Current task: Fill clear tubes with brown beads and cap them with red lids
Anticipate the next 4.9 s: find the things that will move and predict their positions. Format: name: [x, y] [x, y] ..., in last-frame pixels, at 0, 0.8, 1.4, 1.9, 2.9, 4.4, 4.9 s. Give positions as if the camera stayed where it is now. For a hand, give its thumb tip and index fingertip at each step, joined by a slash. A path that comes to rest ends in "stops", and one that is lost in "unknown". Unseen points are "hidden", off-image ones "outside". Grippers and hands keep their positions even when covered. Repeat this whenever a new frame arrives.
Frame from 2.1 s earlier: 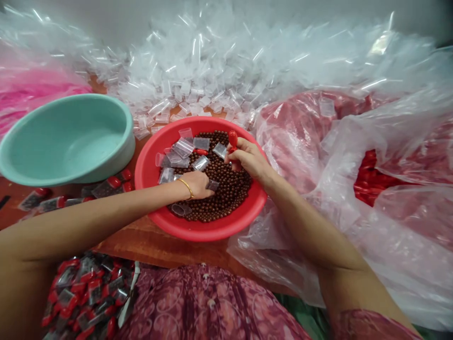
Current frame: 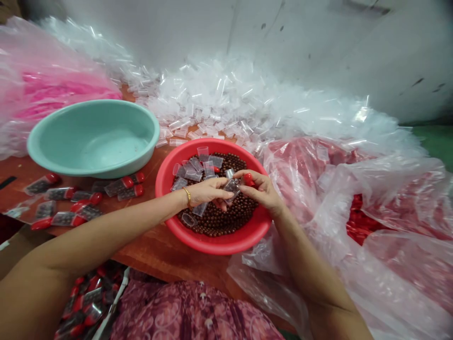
clear plastic tube: [231, 185] [234, 185] [231, 184] [228, 181] [222, 174] hidden hidden
red lid: [248, 179] [262, 185] [235, 166] [229, 168] [230, 170] hidden hidden
left hand: [239, 198]/[233, 194] [242, 194]/[236, 191] [235, 193]/[234, 190] [233, 192]/[231, 190] [233, 178]/[232, 177] unknown
right hand: [238, 187]/[234, 178] [242, 187]/[248, 187] [240, 176]/[231, 172] [236, 174]/[226, 169] [218, 199]/[224, 163] unknown

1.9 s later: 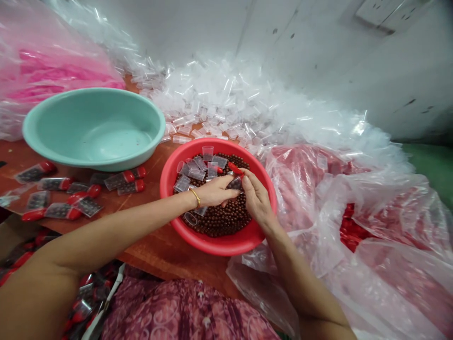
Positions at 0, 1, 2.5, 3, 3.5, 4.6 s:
clear plastic tube: [235, 183] [229, 176] hidden hidden hidden hidden
clear plastic tube: hidden hidden [196, 206] [200, 205] [211, 205] hidden
left hand: [239, 194]/[236, 192] [240, 180]/[237, 179] unknown
right hand: [244, 177]/[233, 170] [224, 201]/[232, 165] unknown

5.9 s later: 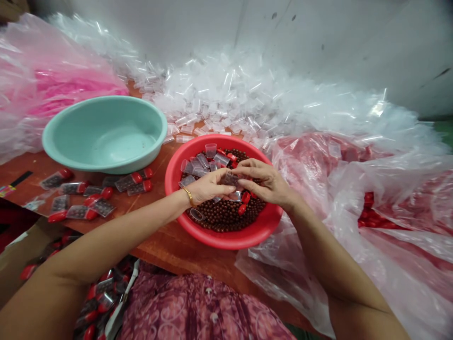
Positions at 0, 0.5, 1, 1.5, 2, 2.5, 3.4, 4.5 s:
clear plastic tube: [229, 178] [230, 172] [226, 174] [227, 174] [233, 183] [231, 198] [229, 181] [227, 172]
red lid: hidden hidden hidden [237, 196] [250, 167] [236, 186] [245, 163] [246, 190]
left hand: [236, 189]/[238, 179] [233, 182]/[234, 177] [226, 178]/[229, 174] [225, 172]/[229, 172] [228, 194]/[230, 188] [227, 204]/[228, 203] [227, 171]/[236, 175] [217, 161]/[235, 165]
right hand: [241, 180]/[230, 172] [254, 192]/[247, 190] [242, 199]/[241, 202] [238, 202]/[244, 201] [242, 178]/[242, 176] [237, 193]/[231, 192] [243, 170]/[241, 173] [238, 194]/[247, 199]

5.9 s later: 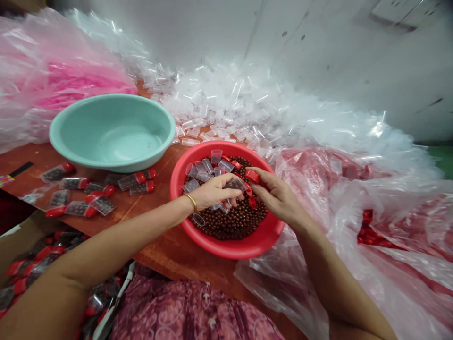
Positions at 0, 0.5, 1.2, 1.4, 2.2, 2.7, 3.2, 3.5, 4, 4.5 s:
clear plastic tube: [236, 186] [233, 184] [233, 193] [234, 195] [172, 202] [110, 209] hidden hidden hidden hidden
red lid: [253, 176] [241, 180] [241, 191] [243, 193] [233, 206] [120, 202] hidden hidden hidden hidden
red lid: hidden hidden hidden hidden hidden hidden [250, 180] [243, 194] [242, 192] [242, 189]
left hand: [245, 193]/[243, 188] [241, 192]/[239, 189] [241, 201]/[238, 198] [243, 203]/[239, 198] [232, 213]/[231, 209] [158, 203]/[156, 197] unknown
right hand: [250, 184]/[242, 173] [249, 193]/[237, 171] [249, 205]/[238, 178] [249, 203]/[236, 184] [236, 168]/[220, 159] [251, 186]/[252, 190] [253, 184]/[255, 180] [241, 197]/[235, 187] [245, 199]/[245, 190] [241, 194]/[244, 185]

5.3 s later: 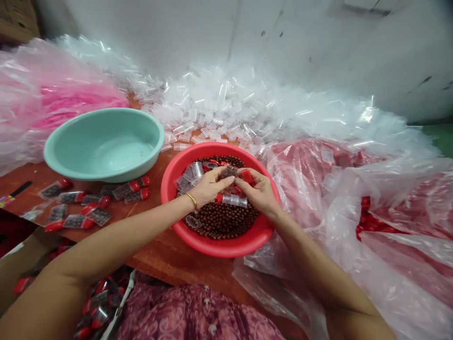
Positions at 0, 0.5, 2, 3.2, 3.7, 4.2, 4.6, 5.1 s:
clear plastic tube: [228, 173] [227, 179] [229, 181] [232, 202] [206, 195] hidden hidden hidden
red lid: [246, 177] [248, 176] [237, 172] [239, 200] [213, 192] hidden hidden hidden
left hand: [237, 178]/[236, 173] [231, 190]/[232, 185] [235, 192]/[236, 186] [232, 209]/[232, 203] [214, 205]/[207, 201] unknown
right hand: [234, 179]/[234, 176] [235, 182]/[233, 174] [240, 176]/[234, 172] [234, 162]/[218, 161] [239, 153]/[228, 157] [234, 187]/[235, 185] [238, 181]/[239, 182] [238, 178]/[237, 180]

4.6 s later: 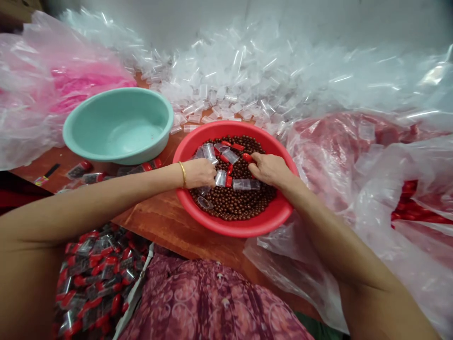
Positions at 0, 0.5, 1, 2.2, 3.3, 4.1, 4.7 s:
clear plastic tube: hidden hidden hidden [242, 160] [242, 166] [238, 167] [242, 183]
red lid: [248, 158] [246, 154] [253, 147] [262, 143] [249, 156] [242, 159] [247, 180]
red lid: hidden hidden [249, 158] [290, 144] [262, 173] [262, 172] hidden
left hand: [210, 182]/[208, 187] [220, 192]/[215, 198] [254, 191]/[257, 185] [243, 172]/[247, 167] [248, 179]/[249, 170] [238, 179]/[238, 174] [237, 189]/[238, 180]
right hand: [251, 162]/[252, 164] [251, 159]/[250, 161] [255, 153]/[252, 156] [266, 145]/[265, 139] [250, 172]/[251, 150] [251, 173]/[245, 160] [248, 154]/[228, 149]

